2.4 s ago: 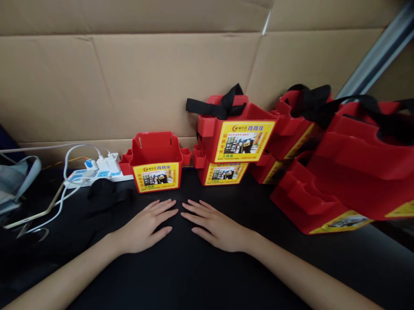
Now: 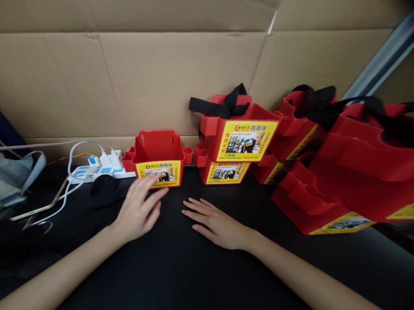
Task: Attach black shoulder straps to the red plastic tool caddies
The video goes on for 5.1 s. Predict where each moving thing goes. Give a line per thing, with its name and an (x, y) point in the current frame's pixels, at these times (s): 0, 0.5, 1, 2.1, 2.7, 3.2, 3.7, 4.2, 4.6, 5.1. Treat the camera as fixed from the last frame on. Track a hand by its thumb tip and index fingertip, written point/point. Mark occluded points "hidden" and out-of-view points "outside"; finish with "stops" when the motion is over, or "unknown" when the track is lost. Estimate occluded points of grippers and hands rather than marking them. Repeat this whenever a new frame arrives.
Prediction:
red plastic tool caddy with yellow label: (158, 160) (159, 161) (175, 185) (200, 222) stops
black webbing shoulder strap: (107, 195) (107, 195) (107, 195) (148, 152) (191, 140) (200, 139) (200, 133) (192, 151) (197, 133) (204, 149)
left hand: (157, 202)/(167, 187) (139, 176)/(137, 164) (152, 201)/(145, 200) (152, 146)/(150, 146) (177, 144)/(178, 142) unknown

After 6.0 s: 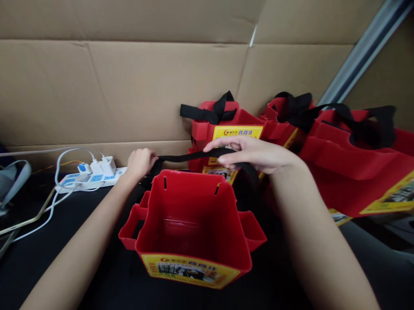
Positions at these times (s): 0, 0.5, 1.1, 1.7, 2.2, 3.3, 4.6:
red plastic tool caddy with yellow label: (191, 229) (191, 229) (191, 229) (191, 229) (191, 229) (161, 232) (164, 235)
black webbing shoulder strap: (191, 157) (191, 162) (182, 153) (197, 158) (184, 149) (204, 171) (198, 192)
left hand: (159, 158)/(156, 158) (186, 162)/(192, 153) (148, 156)/(151, 156) (186, 159)/(191, 151) (148, 151)/(150, 154) (167, 187)/(168, 188) (173, 189)/(171, 191)
right hand: (216, 159)/(205, 151) (184, 162)/(181, 162) (211, 153)/(206, 145) (193, 166)/(185, 157) (225, 153)/(216, 149) (197, 181)/(202, 163) (194, 190)/(193, 180)

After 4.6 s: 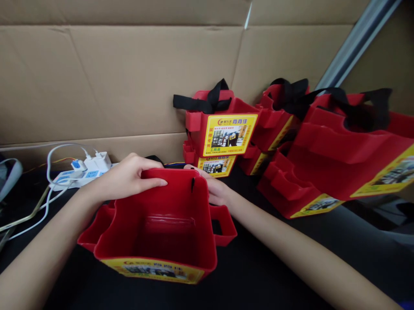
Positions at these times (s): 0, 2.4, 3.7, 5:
red plastic tool caddy with yellow label: (159, 226) (172, 220) (162, 225) (174, 231)
black webbing shoulder strap: (193, 183) (153, 202) (174, 201) hidden
left hand: (167, 180)/(165, 182) (135, 166)/(139, 178) (168, 207)/(170, 219) unknown
right hand: (189, 181)/(188, 171) (195, 185)/(205, 183) (183, 198)/(164, 172) (184, 166)/(174, 162)

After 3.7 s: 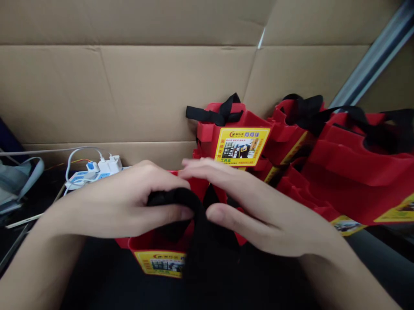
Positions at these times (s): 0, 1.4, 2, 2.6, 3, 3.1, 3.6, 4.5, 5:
red plastic tool caddy with yellow label: (178, 234) (188, 241) (188, 241) (188, 241) (188, 241) (188, 241) (188, 241) (189, 238) (180, 247)
black webbing shoulder strap: (191, 211) hidden (133, 212) (184, 171) (193, 216) (189, 217) (157, 207) (155, 217) (158, 213)
right hand: (202, 209)/(182, 182) (198, 177)/(188, 172) (194, 185)/(175, 160) (236, 153)/(221, 143) (199, 190)/(191, 184) (196, 191)/(186, 184) (190, 183)/(176, 162) (182, 178)/(176, 174) (203, 191)/(201, 193)

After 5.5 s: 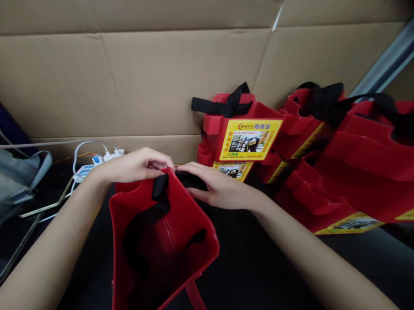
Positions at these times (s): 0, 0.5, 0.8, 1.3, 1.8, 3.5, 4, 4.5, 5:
red plastic tool caddy with yellow label: (162, 241) (157, 241) (158, 242) (156, 244) (146, 247) (171, 240) stops
black webbing shoulder strap: (149, 215) (132, 219) (133, 239) (144, 254) (170, 213) (171, 223) (169, 235) stops
left hand: (165, 173)/(172, 178) (164, 175)/(167, 180) (164, 176)/(167, 180) (163, 177)/(165, 179) (155, 180)/(157, 184) unknown
right hand: (189, 188)/(178, 173) (216, 186)/(208, 184) (184, 182)/(178, 180) (181, 184)/(171, 176) (206, 187)/(199, 184) (182, 182)/(177, 180) unknown

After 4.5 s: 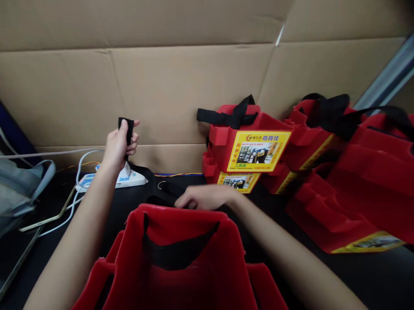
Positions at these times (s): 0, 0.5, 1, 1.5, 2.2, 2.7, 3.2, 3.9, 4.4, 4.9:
left hand: (129, 117)/(140, 122) (148, 122)/(151, 142) (181, 168)/(176, 177) (190, 169)/(186, 174) (188, 167)/(185, 168) (191, 160)/(191, 154) (191, 166)/(194, 156) (192, 167)/(190, 166) (191, 174)/(189, 172) (189, 177)/(184, 174)
right hand: (179, 182)/(175, 178) (164, 186)/(163, 182) (187, 172)/(189, 171) (192, 167)/(190, 161) (189, 170)/(190, 166) (197, 163)/(191, 165) (198, 162)/(192, 162) (195, 161)/(191, 167) (192, 168)/(194, 171) (208, 153)/(206, 156)

